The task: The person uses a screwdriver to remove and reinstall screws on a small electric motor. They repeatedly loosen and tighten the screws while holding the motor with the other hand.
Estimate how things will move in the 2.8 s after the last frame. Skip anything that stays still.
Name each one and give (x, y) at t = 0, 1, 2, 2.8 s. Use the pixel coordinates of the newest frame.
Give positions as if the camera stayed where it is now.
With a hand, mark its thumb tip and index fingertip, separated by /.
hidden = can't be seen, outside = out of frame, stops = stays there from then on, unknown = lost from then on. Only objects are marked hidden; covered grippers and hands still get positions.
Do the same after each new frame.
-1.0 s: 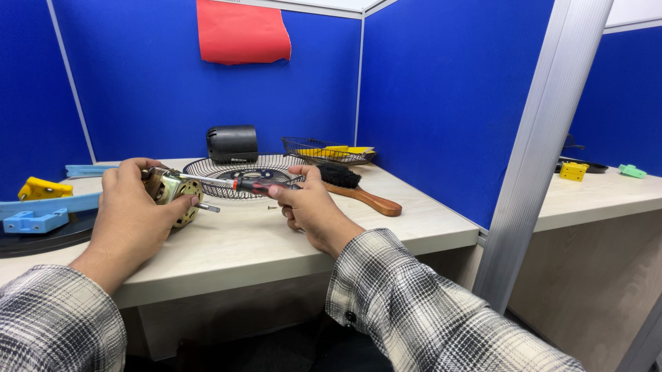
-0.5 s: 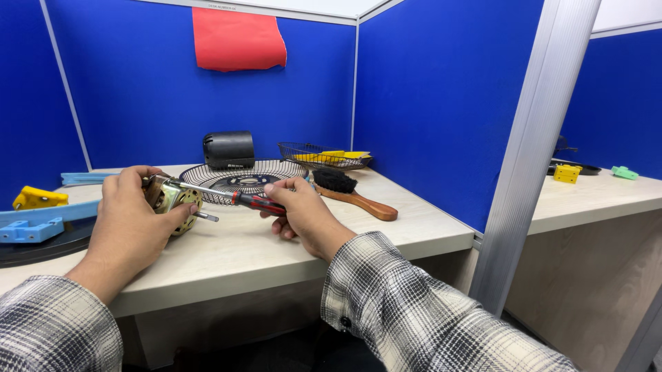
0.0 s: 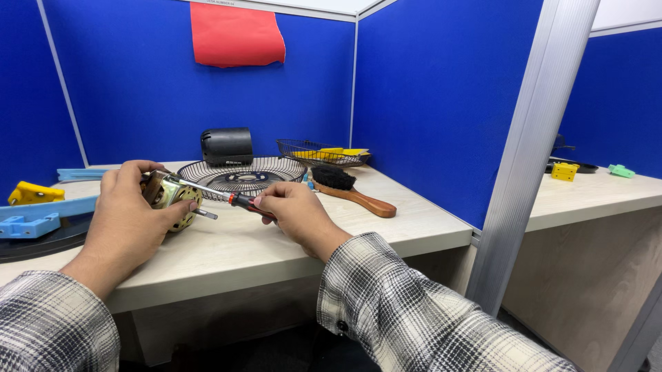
left hand: (193, 205)/(154, 172) (198, 208)/(162, 170) (200, 208)/(169, 170) (197, 206)/(155, 167)
right hand: (250, 198)/(251, 206) (245, 213)/(256, 198) (258, 187)/(264, 197) (253, 208)/(260, 196)

